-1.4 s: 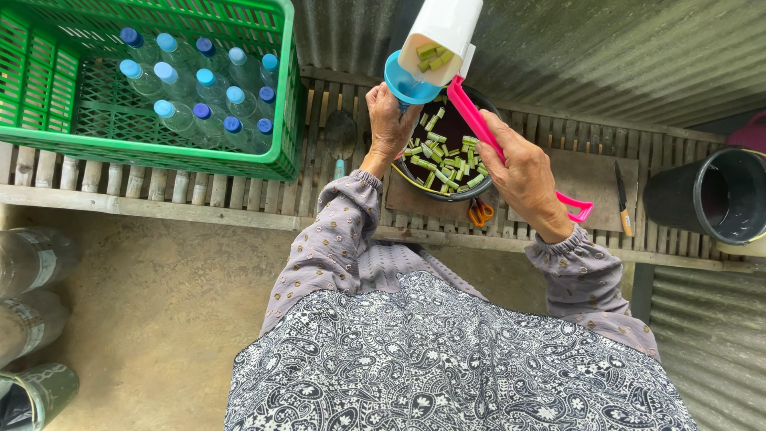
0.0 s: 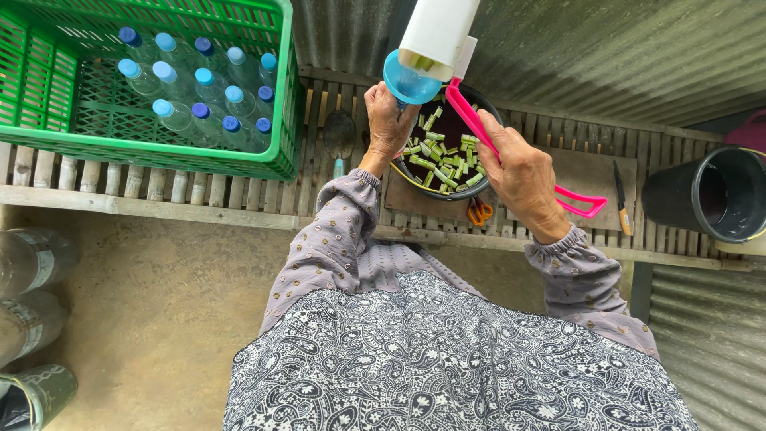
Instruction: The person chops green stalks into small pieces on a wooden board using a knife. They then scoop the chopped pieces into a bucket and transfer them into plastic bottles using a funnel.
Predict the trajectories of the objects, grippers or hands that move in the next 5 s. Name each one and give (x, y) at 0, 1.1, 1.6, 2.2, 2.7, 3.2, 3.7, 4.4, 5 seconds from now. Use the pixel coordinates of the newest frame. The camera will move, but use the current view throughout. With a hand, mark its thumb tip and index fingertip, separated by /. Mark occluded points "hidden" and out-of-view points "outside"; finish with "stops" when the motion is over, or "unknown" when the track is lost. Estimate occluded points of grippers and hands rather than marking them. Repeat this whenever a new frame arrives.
white scoop with pink handle: (451, 72) (443, 80) (486, 67) (460, 130) (487, 106) (473, 62) (454, 66) stops
right hand: (479, 146)/(482, 110) (480, 148)/(475, 115) (495, 140)/(499, 108) (472, 160)/(472, 153) (505, 153)/(501, 138) (502, 140)/(500, 109) (482, 142)/(486, 109) stops

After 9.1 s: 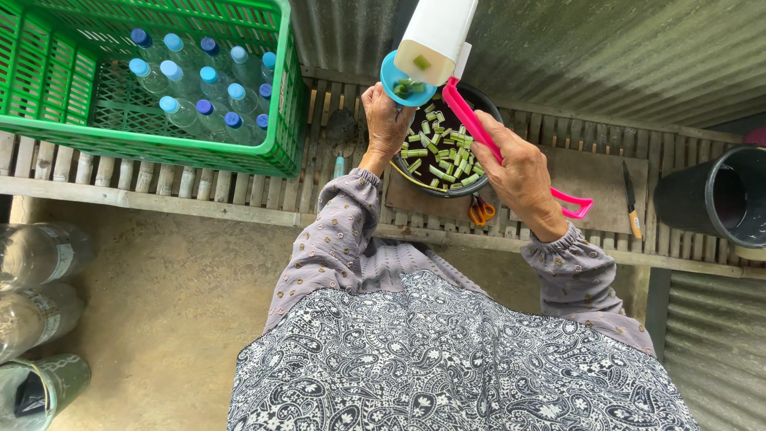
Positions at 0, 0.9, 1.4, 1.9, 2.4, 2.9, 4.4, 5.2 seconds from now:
white scoop with pink handle: (449, 72) (447, 74) (448, 74) (451, 131) (450, 137) (481, 81) (445, 67) (445, 68)
blue plastic funnel: (407, 79) (406, 78) (401, 76) (391, 76) (391, 76) (397, 78) stops
left hand: (421, 96)/(408, 88) (418, 95)/(406, 89) (413, 95)/(400, 85) (405, 95)/(394, 84) (408, 98)/(396, 89) (414, 97)/(404, 90) stops
right hand: (473, 147)/(478, 112) (473, 145)/(477, 110) (474, 143)/(479, 107) (470, 166)/(469, 156) (463, 169)/(463, 155) (511, 148)/(507, 125) (475, 141)/(479, 106) (474, 142)/(480, 106)

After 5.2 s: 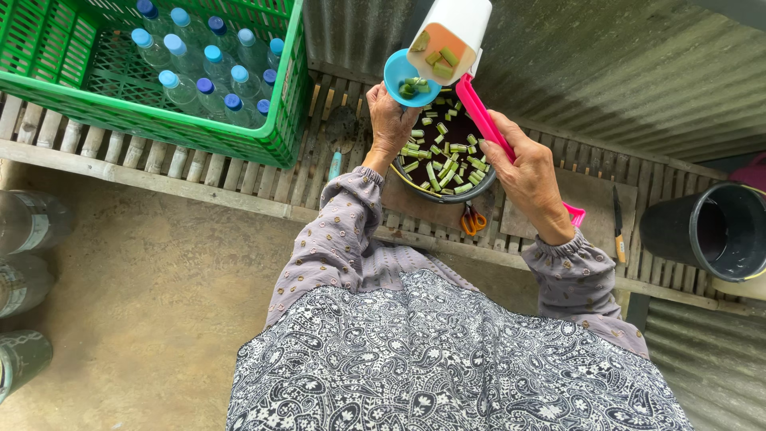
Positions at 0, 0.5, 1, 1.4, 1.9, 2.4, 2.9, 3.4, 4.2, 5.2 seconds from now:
white scoop with pink handle: (461, 69) (462, 71) (466, 73) (467, 76) (472, 78) (472, 78) (466, 79) (465, 79) (463, 79) (454, 84)
right hand: (483, 144)/(491, 110) (483, 147)/(492, 114) (483, 150)/(494, 117) (479, 155)/(492, 123) (479, 158)/(494, 127) (478, 159)/(492, 128) (472, 161)/(486, 128) (472, 159)/(486, 128) (469, 161)/(484, 130) (467, 164)/(475, 132)

